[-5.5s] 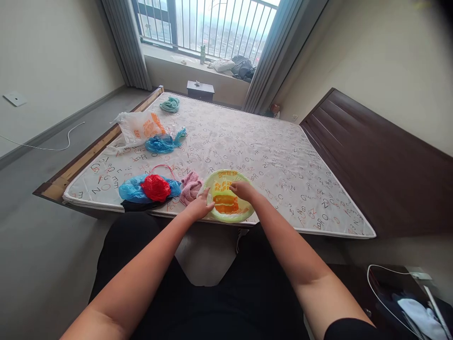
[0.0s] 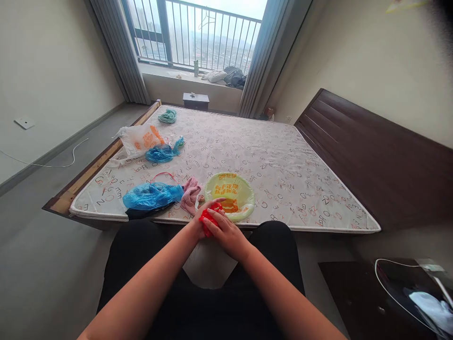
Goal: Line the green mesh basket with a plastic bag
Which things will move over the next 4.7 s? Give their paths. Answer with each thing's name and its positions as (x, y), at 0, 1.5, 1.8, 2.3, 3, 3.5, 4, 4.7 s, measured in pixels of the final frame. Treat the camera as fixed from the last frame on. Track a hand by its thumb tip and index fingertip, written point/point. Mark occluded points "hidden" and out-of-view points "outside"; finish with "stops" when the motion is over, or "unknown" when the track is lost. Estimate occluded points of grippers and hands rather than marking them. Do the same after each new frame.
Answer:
red plastic bag: (210, 219) (223, 204) stops
left hand: (218, 201)/(223, 203) (217, 209)/(215, 201) (216, 209)/(214, 201) (211, 208)/(210, 203) (191, 199)/(190, 198) (197, 200)/(198, 202) (199, 199)/(200, 203) (203, 204)/(209, 214)
right hand: (212, 229)/(201, 222) (217, 195)/(220, 193) (253, 181)/(249, 183) (262, 200)/(259, 202) (260, 201)/(258, 203) (260, 202)/(257, 204) (258, 205)/(256, 207) (246, 206)/(243, 208)

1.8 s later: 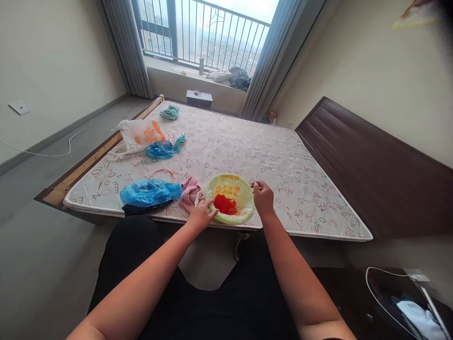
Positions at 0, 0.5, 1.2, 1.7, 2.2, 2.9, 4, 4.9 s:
left hand: (217, 209)/(215, 201) (211, 209)/(210, 203) (191, 197)/(190, 197) (197, 199)/(198, 201) (199, 198)/(200, 203) (203, 204)/(209, 214) (202, 201)/(204, 203) (210, 209)/(209, 210)
right hand: (255, 183)/(251, 186) (263, 203)/(259, 204) (260, 204)/(258, 206) (260, 204)/(256, 207) (258, 207)/(255, 210) (246, 207)/(243, 210) (254, 206)/(251, 207) (242, 215)/(247, 212)

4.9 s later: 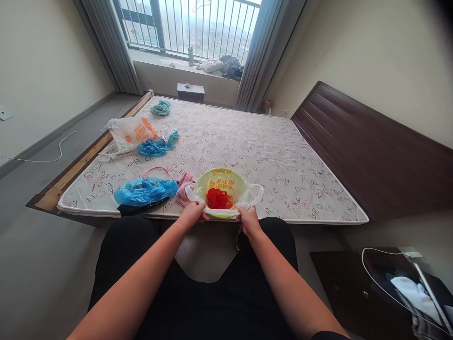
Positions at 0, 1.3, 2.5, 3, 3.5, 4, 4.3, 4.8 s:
green mesh basket: (222, 193) hidden (221, 216) (222, 215) (220, 207) (226, 203) stops
white plastic bag with orange print: (224, 194) hidden (220, 206) (223, 208) (222, 203) (220, 197) (220, 198) (223, 198)
right hand: (237, 208)/(242, 204) (253, 183)/(251, 180) (238, 178)/(237, 176) (221, 180)/(226, 182) (226, 174)/(222, 173) (240, 189)/(241, 187) (250, 190)/(255, 185) (275, 185)/(275, 194)

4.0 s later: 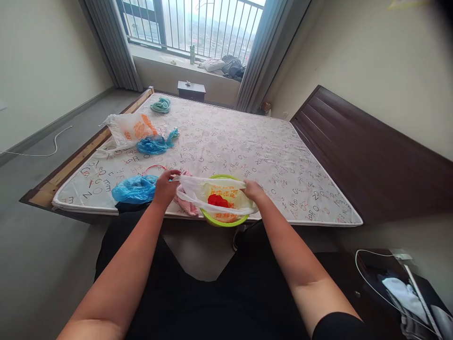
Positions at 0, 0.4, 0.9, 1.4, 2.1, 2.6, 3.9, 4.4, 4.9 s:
white plastic bag with orange print: (219, 196) (220, 198) (223, 198) (223, 197) (214, 199) (220, 206) (225, 208) (225, 214) (223, 218)
left hand: (182, 179)/(180, 174) (181, 186)/(188, 192) (175, 176)/(175, 180) (167, 171)/(170, 176) (184, 170)/(173, 156) (225, 184)/(228, 181) (225, 203)/(226, 185) (219, 199)/(226, 197) (233, 207)/(231, 203)
right hand: (240, 190)/(241, 188) (250, 190)/(254, 186) (275, 186)/(274, 195) (280, 182)/(274, 189) (231, 201)/(231, 193) (209, 197)/(209, 187) (224, 188)/(226, 189) (244, 181)/(235, 188) (225, 191)/(227, 196)

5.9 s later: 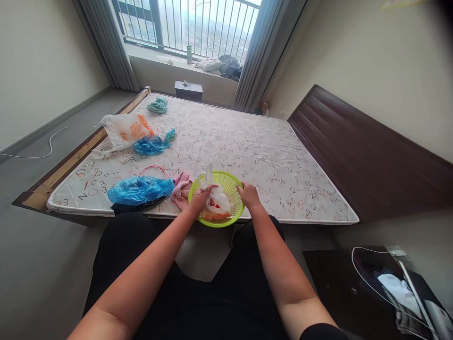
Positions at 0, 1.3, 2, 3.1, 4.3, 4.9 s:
green mesh basket: (217, 198) (224, 191) stops
white plastic bag with orange print: (215, 201) (215, 191) (219, 199) (225, 194) (221, 195) (217, 177)
right hand: (237, 186)/(236, 186) (212, 201)/(207, 199) (218, 190)/(217, 189) (245, 180)/(249, 187) (230, 196)/(228, 197) (235, 178)/(229, 176)

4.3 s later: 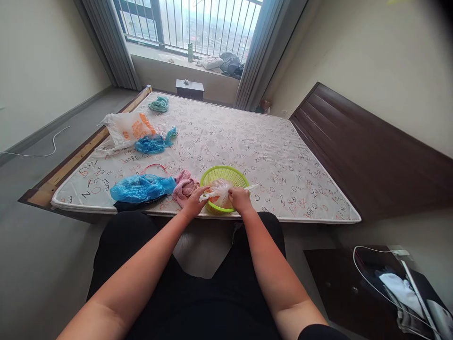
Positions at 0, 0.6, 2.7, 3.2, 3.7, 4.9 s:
white plastic bag with orange print: (222, 193) (217, 175) hidden (119, 178) stops
pink cloth: (185, 187) (185, 187) (185, 187) (190, 190) hidden (187, 207)
left hand: (209, 197)/(210, 188) (220, 192)/(212, 184) unknown
right hand: (231, 194)/(229, 195) (236, 176)/(230, 174) (195, 236)/(190, 233) (194, 237)/(190, 234) (194, 236)/(190, 233) (188, 228)/(196, 205)

